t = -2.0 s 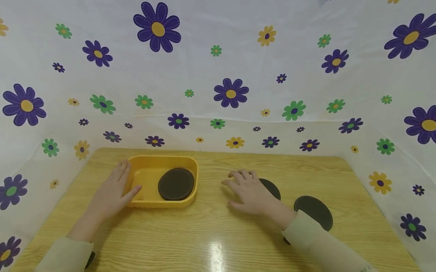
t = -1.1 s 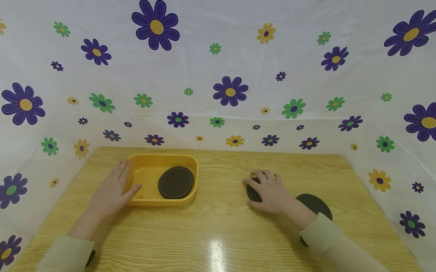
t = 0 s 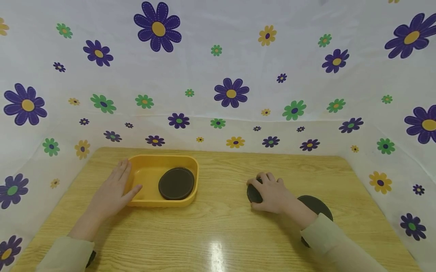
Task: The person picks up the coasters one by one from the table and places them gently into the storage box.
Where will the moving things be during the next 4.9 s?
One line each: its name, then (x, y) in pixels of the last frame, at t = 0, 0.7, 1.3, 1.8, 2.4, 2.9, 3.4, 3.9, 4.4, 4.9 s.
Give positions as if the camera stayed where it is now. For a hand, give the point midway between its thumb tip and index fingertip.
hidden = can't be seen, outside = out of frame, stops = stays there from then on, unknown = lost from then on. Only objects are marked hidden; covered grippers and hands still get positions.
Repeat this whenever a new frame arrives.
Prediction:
round black coaster: (263, 191) (250, 183) (228, 173) (209, 170) (193, 170) (181, 171) (175, 176) (175, 180) stops
right hand: (250, 192) (239, 183) (218, 175) (199, 173) (184, 173) (172, 174) (165, 178) (165, 181) stops

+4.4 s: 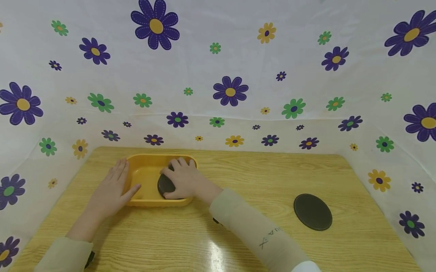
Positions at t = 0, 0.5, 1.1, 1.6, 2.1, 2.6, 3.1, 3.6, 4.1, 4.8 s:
right hand: (165, 182) (166, 182) (167, 180) (174, 179) (185, 179) (201, 182) (217, 186) (233, 190) (246, 190) (266, 193)

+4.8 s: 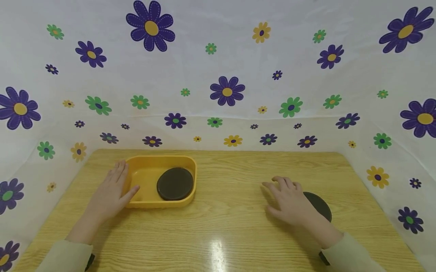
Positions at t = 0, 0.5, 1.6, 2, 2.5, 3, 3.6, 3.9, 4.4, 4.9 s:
round black coaster: (313, 210) (313, 210) (312, 208) (312, 208) (310, 206) (300, 198) (282, 186) (273, 181) (253, 174) (230, 172)
right hand: (265, 192) (279, 193) (292, 200) (292, 201) (292, 200) (285, 192) (270, 181) (260, 177) (242, 172) (220, 170)

